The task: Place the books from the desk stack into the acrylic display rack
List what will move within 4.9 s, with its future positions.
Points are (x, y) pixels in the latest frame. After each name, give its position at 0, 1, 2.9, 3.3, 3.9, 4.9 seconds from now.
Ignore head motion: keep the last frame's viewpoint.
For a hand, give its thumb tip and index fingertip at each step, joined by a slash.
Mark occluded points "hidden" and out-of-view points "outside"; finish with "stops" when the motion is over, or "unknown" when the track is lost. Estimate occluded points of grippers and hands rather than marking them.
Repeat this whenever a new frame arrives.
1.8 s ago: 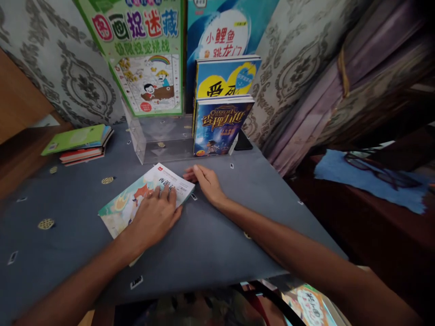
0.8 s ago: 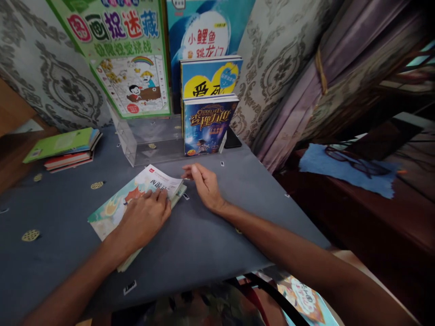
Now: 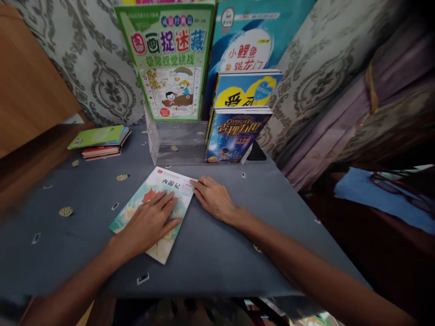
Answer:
white and teal Journey to the West book: (155, 212) (157, 208) (166, 213) (177, 204) (177, 175) (176, 179)
left hand: (180, 218)/(178, 200) (161, 251)/(171, 239) (153, 178)/(150, 179) (149, 160)/(154, 163) (136, 146)/(146, 165) (147, 181)/(155, 174)
right hand: (193, 189)/(190, 185) (186, 194)/(182, 190) (182, 207)/(186, 186) (204, 163)/(193, 170) (213, 143)/(197, 154) (208, 183)/(200, 178)

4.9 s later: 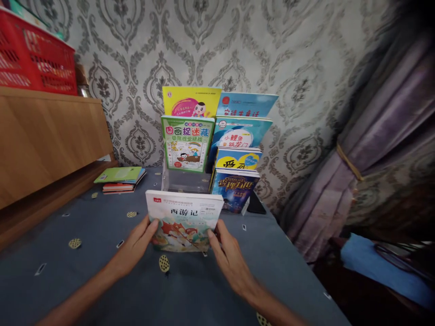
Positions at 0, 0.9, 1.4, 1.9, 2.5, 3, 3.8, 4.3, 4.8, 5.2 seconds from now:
white and teal Journey to the West book: (182, 224) (188, 137) (190, 138) (189, 133) (190, 139) (191, 140) (188, 146) stops
left hand: (159, 222)/(164, 216) (166, 136)/(171, 131) unknown
right hand: (209, 231)/(202, 226) (210, 143)/(211, 143) (209, 144)/(210, 145) (211, 130)/(215, 109) (213, 127)/(214, 110) (216, 123)/(215, 112) (210, 140)/(204, 127) (204, 150)/(203, 138) (198, 154)/(201, 148) (195, 157)/(203, 149)

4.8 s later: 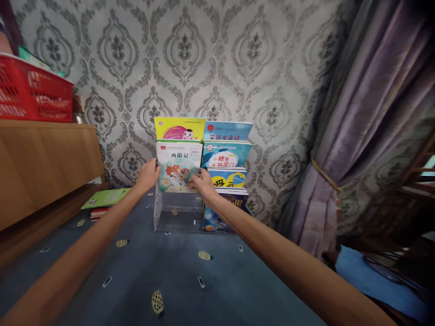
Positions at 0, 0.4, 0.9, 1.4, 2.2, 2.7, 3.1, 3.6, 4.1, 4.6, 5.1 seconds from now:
left hand: (159, 167)/(159, 166) (158, 166)/(158, 167) (158, 168)/(158, 169) (158, 168)/(159, 170) (158, 167)/(161, 161) (159, 169)/(163, 163) (159, 172)/(163, 164) (157, 181)/(162, 168) (140, 204)/(147, 200) (121, 208)/(118, 200) (109, 213)/(115, 212)
right hand: (189, 175)/(192, 169) (186, 178)/(193, 169) (186, 182)/(190, 176) (186, 183)/(193, 175) (183, 200)/(187, 188) (160, 232)/(164, 229) (156, 236)/(160, 236) (156, 236)/(159, 238) (155, 238)/(158, 239) (157, 241)/(157, 242) (157, 247)/(155, 246)

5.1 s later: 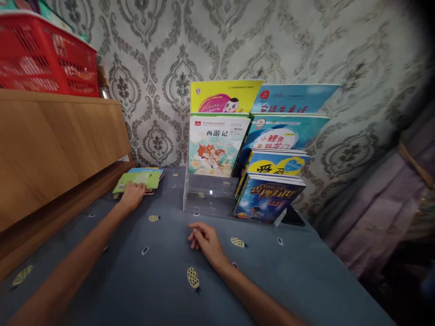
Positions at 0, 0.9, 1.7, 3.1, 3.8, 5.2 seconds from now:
green paperback with guitar-playing boy on cover: (138, 181) (148, 231) (191, 251) stops
left hand: (141, 191)/(145, 190) (147, 219)/(148, 212) (172, 237)/(176, 230) (202, 228)/(202, 223) (185, 222)/(187, 220) (157, 299)/(177, 291)
right hand: (191, 229)/(187, 228) (193, 235)/(186, 233) (202, 244)/(193, 240) (215, 230)/(217, 209) (212, 232)/(214, 209) (209, 234)/(208, 214)

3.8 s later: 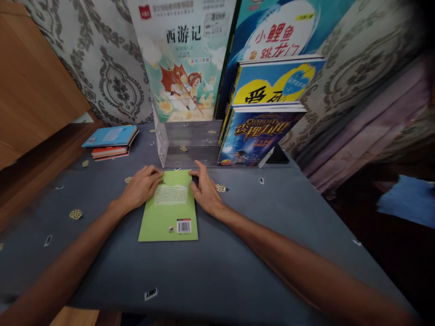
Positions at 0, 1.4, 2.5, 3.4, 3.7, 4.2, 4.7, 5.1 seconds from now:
green paperback with guitar-playing boy on cover: (171, 204) (169, 204) (170, 203) (171, 204) (170, 213) (158, 227) (154, 208) (170, 210)
left hand: (161, 178)/(166, 176) (133, 251)/(152, 242) (186, 216)/(194, 213) (162, 225)/(170, 214) (175, 230)/(164, 221) (167, 237)/(171, 231) (141, 215)/(142, 219) (154, 184)/(157, 191)
right hand: (192, 183)/(193, 160) (190, 186)/(187, 166) (195, 181)/(190, 164) (188, 181)/(183, 169) (194, 185)/(189, 178) (200, 212)/(192, 218) (192, 203)/(194, 207) (193, 188)/(203, 196)

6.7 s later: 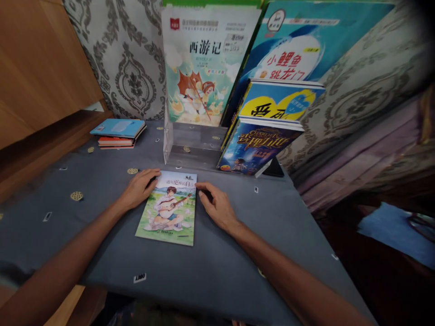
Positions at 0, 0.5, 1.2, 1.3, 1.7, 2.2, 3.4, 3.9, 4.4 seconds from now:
left hand: (157, 180)/(161, 175) (157, 180)/(162, 175) (162, 182)/(167, 176) (167, 181)/(172, 177) (191, 181)/(196, 179) (193, 194)/(200, 192) (138, 261)/(157, 249) (146, 218)/(156, 210) (159, 198)/(166, 194)
right hand: (200, 193)/(193, 188) (202, 192)/(195, 183) (204, 190)/(202, 174) (205, 189)/(203, 173) (205, 189)/(204, 171) (204, 190)/(204, 171) (198, 196)/(192, 182) stops

